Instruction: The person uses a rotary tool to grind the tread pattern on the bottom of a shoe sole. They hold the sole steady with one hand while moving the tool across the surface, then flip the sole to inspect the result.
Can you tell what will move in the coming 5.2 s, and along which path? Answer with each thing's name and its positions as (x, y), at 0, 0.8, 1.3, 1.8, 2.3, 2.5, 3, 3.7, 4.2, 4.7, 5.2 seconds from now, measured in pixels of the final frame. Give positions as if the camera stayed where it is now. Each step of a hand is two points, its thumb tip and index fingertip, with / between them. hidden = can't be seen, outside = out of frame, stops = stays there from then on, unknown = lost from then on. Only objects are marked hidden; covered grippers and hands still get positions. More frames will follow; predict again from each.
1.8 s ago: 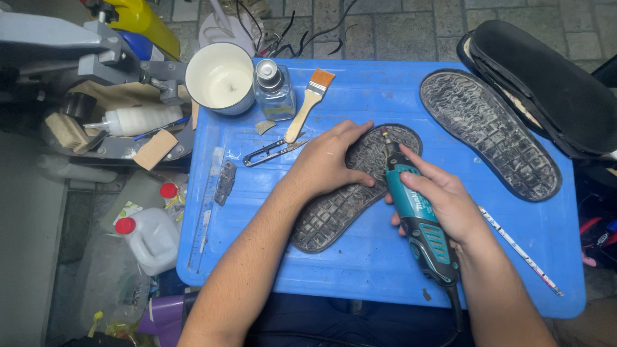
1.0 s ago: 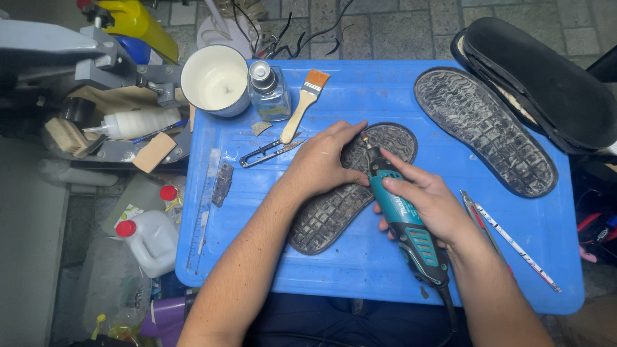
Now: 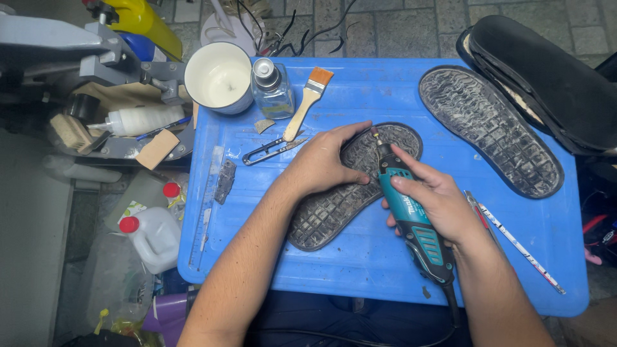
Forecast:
dark treaded shoe sole: (351, 188) (349, 186) (349, 186) (354, 180) (357, 168) stops
teal corded rotary tool: (412, 215) (408, 225) (407, 226) (431, 214) (422, 214) (421, 212) (416, 212) (406, 218) (401, 221) (411, 215) (407, 215)
left hand: (366, 187)/(369, 120) (356, 185)/(364, 106) (355, 186)/(362, 103) (356, 176)/(323, 137) (357, 183)/(350, 131) (356, 184)/(354, 131) stops
right hand: (393, 181)/(391, 146) (387, 194)/(383, 158) (384, 198)/(379, 161) (423, 187)/(414, 146) (411, 177)/(404, 146) (412, 173)/(402, 146) (402, 173)/(395, 145) (394, 179)/(384, 150) (389, 184)/(382, 156) (398, 178)/(391, 149) (393, 178)/(387, 148)

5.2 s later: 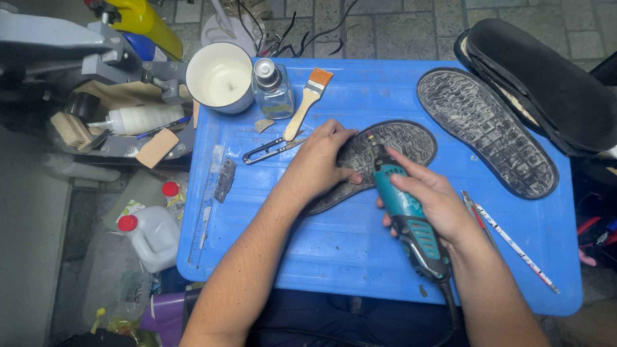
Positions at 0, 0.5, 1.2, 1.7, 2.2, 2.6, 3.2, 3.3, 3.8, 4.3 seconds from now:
dark treaded shoe sole: (361, 168) (364, 169) (363, 168) (362, 167) (363, 168) (364, 167) (353, 173) (358, 178) stops
teal corded rotary tool: (408, 215) (404, 221) (412, 223) (421, 216) (412, 222) (422, 213) (452, 214) (480, 199) (445, 194) (441, 193)
left hand: (359, 187)/(356, 131) (360, 187)/(356, 131) (360, 186)/(357, 131) (360, 185)/(356, 130) (360, 185)/(356, 131) (361, 185)/(356, 129) (348, 191)/(356, 139) (353, 184)/(356, 148) (385, 162)/(385, 148) (390, 156)/(387, 147)
right hand: (394, 178)/(388, 149) (389, 187)/(382, 157) (402, 184)/(394, 156) (405, 178)/(398, 151) (397, 185)/(386, 158) (405, 174)/(398, 148) (453, 177)/(434, 138) (503, 168)/(472, 134) (454, 168)/(445, 145) (447, 166)/(438, 147)

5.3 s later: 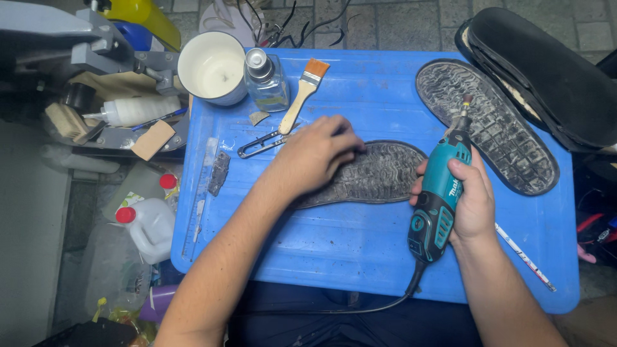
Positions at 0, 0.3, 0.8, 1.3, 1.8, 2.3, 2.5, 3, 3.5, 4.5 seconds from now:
dark treaded shoe sole: (351, 176) (349, 176) (350, 176) (353, 182) (355, 181) (348, 183) (347, 184) (346, 183) (387, 203) (372, 200)
teal corded rotary tool: (441, 191) (439, 191) (442, 190) (460, 192) (452, 193) (451, 191) (453, 191) (454, 190) (450, 195) (405, 213)
left hand: (354, 158)/(359, 148) (351, 177)/(347, 159) (351, 156)/(354, 152) (342, 159)/(355, 148) (352, 153)/(353, 146) (412, 155)/(405, 148) (414, 145)/(404, 135) (406, 151)/(407, 139) (374, 117)/(364, 119) (359, 157)/(359, 105)
right hand: (455, 160)/(445, 140) (452, 161)/(443, 145) (458, 159)/(447, 143) (489, 158)/(467, 132) (456, 166)/(462, 142) (456, 166)/(458, 145) (458, 165)/(460, 144) (459, 164)/(461, 143) (461, 171)/(461, 142) (395, 174)/(390, 151)

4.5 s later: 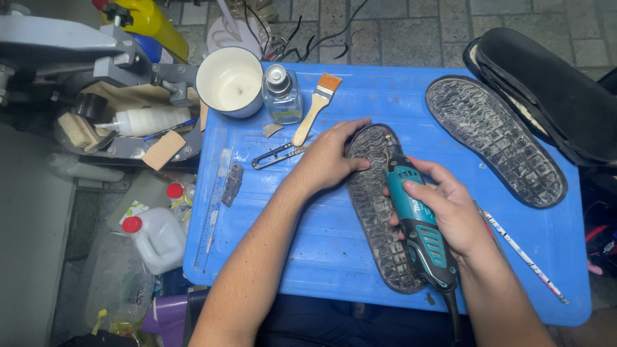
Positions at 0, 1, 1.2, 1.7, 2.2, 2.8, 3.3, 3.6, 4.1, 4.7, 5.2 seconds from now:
right hand: (409, 183)/(402, 161) (395, 189)/(389, 164) (394, 190)/(389, 163) (393, 195)/(385, 168) (398, 182)/(392, 161) (397, 183)/(392, 160) (391, 188)/(389, 161) (392, 189)/(391, 161) (391, 196)/(384, 165) (390, 196)/(384, 166) (410, 190)/(403, 168)

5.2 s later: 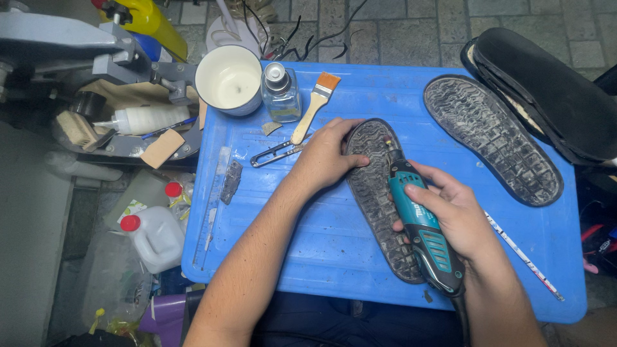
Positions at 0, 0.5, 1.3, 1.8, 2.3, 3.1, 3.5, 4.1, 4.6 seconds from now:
dark treaded shoe sole: (384, 201) (384, 200) (384, 200) (382, 193) (385, 184) (377, 189) stops
teal corded rotary tool: (423, 225) (421, 219) (414, 220) (421, 217) (457, 194) (437, 196) (431, 200) stops
left hand: (368, 165)/(365, 121) (366, 167)/(364, 121) (354, 170)/(359, 116) (349, 147)/(358, 113) (375, 207)/(371, 189) (374, 225)/(373, 221) (381, 233)/(379, 227) (369, 243)/(372, 236) (369, 244)/(381, 233)
right hand: (409, 188)/(403, 166) (406, 184)/(401, 163) (394, 192)/(391, 163) (403, 190)/(394, 158) (477, 168)/(465, 141) (450, 174)/(443, 140) (441, 181)/(438, 142) (436, 181)/(436, 142) (435, 180)/(435, 142)

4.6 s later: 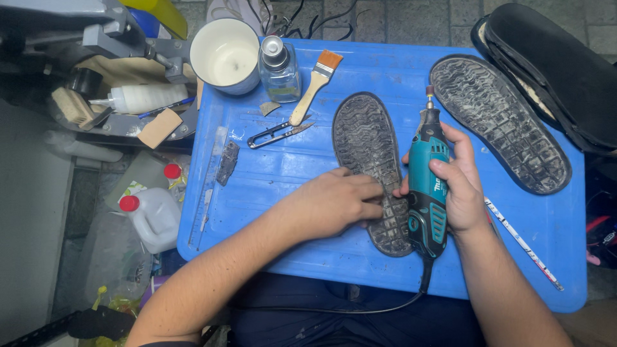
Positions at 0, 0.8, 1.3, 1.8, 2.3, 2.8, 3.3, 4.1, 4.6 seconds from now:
teal corded rotary tool: (428, 184) (429, 182) (427, 183) (426, 184) (426, 184) (426, 184) (425, 183) (426, 183) (450, 183)
left hand: (364, 226)/(376, 216) (377, 218)/(388, 213) (368, 220)/(377, 209) (370, 208)/(375, 207) (370, 229)/(370, 221) (375, 213)/(374, 209) (381, 234)/(384, 214) (379, 145)/(369, 143) (378, 142)/(372, 129)
right hand: (434, 162)/(437, 123) (435, 159)/(436, 125) (434, 160)/(437, 125) (430, 162)/(438, 126) (434, 161)/(441, 128) (433, 160)/(443, 125) (432, 160)/(439, 125) (434, 158)/(444, 122) (471, 154)/(464, 119)

